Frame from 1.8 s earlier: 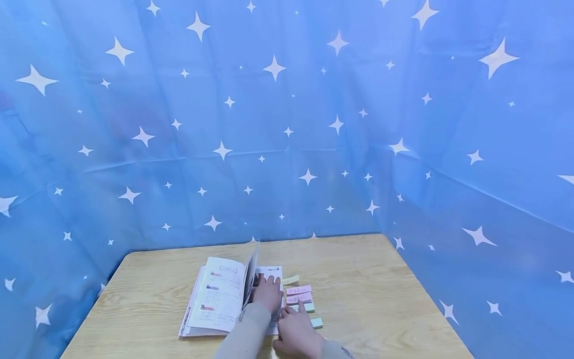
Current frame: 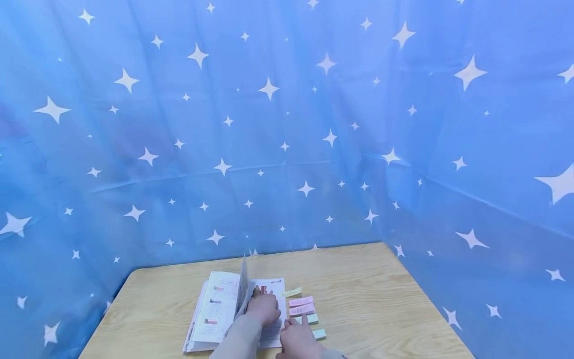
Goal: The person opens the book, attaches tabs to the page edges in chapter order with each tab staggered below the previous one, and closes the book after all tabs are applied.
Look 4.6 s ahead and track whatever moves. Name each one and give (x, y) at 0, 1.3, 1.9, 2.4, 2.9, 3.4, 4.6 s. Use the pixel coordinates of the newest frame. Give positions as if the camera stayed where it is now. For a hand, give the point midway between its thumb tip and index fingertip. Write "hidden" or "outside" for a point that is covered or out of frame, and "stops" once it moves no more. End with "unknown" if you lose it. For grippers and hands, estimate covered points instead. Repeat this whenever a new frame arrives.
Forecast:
left hand: (283, 313) (268, 331) (271, 332) (271, 330) stops
right hand: (289, 355) (287, 348) (289, 345) (292, 337) (293, 333) (295, 327) (298, 330)

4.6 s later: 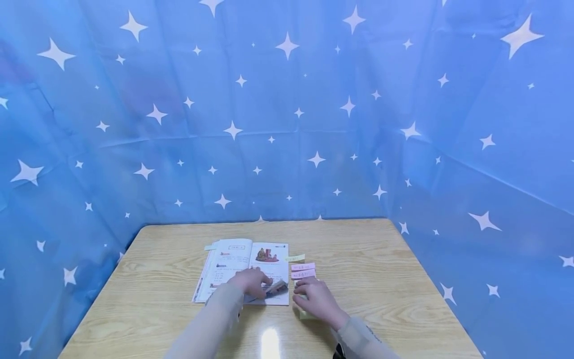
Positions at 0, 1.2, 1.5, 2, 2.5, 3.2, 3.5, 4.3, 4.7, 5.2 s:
single yellow sticky tab: (296, 257) (296, 257) (296, 257) (296, 257) (296, 257) hidden hidden hidden (233, 225) (203, 258)
left hand: (275, 291) (275, 292) (275, 291) (276, 296) (276, 293) (278, 267) (282, 261) (272, 294) (264, 287) (259, 266)
right hand: (301, 295) (301, 296) (303, 296) (301, 296) (301, 296) (276, 308) stops

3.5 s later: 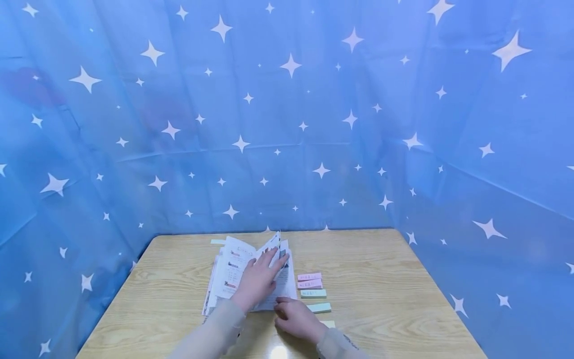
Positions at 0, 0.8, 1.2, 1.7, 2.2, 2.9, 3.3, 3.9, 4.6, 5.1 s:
single yellow sticky tab: hidden hidden (240, 233) (211, 266) (212, 270) stops
left hand: (287, 268) (278, 302) (270, 295) (266, 274) (263, 264) (262, 264) (255, 267) (256, 269) unknown
right hand: (282, 315) (279, 315) (280, 313) (282, 312) (281, 313) (275, 301) (269, 305) (259, 300) (260, 290) (258, 279)

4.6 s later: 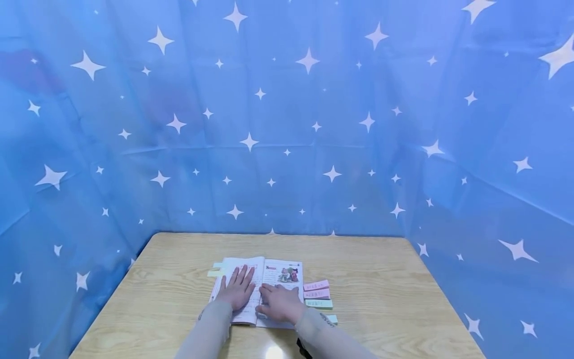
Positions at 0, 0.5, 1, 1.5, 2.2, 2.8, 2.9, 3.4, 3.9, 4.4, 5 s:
right hand: (264, 298) (261, 286) (266, 273) (266, 267) (266, 284) (265, 302) (264, 304) unknown

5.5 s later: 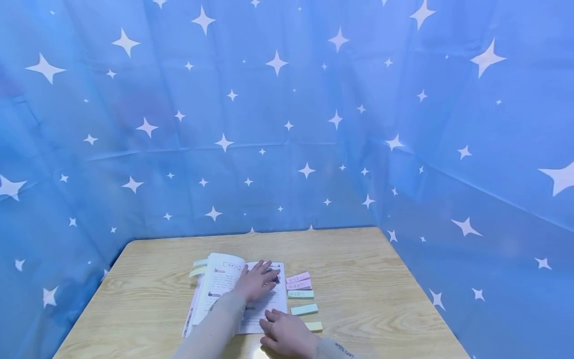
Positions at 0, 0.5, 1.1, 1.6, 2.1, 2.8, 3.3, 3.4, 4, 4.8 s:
pink sticky tab pad: (298, 278) (298, 278) (297, 278) (296, 274) (289, 269) (283, 270) (284, 272) (286, 272) (299, 294) (309, 338)
left hand: (283, 278) (293, 284) (294, 276) (292, 278) (286, 273) (281, 274) (282, 276) (283, 277) (296, 298) (303, 337)
right hand: (267, 332) (268, 333) (271, 337) (270, 337) (272, 338) (279, 323) (308, 284) (313, 281) (323, 285) (329, 287)

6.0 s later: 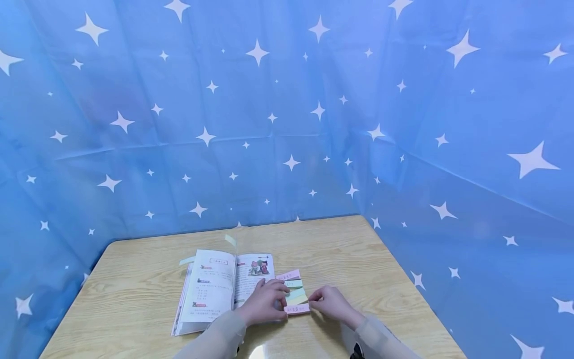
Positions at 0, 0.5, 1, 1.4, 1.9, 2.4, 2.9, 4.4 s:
pink sticky tab pad: (297, 309) (295, 293) (283, 272) (278, 270) (278, 273) (283, 280) (298, 306) (300, 316)
single pink sticky tab: hidden hidden hidden (279, 268) (277, 268) (295, 257) (304, 260) (284, 276)
left hand: (293, 314) (290, 296) (280, 276) (276, 273) (274, 274) (279, 285) (294, 309) (272, 295)
right hand: (316, 303) (316, 282) (305, 267) (298, 264) (296, 263) (314, 254) (322, 259) (301, 275)

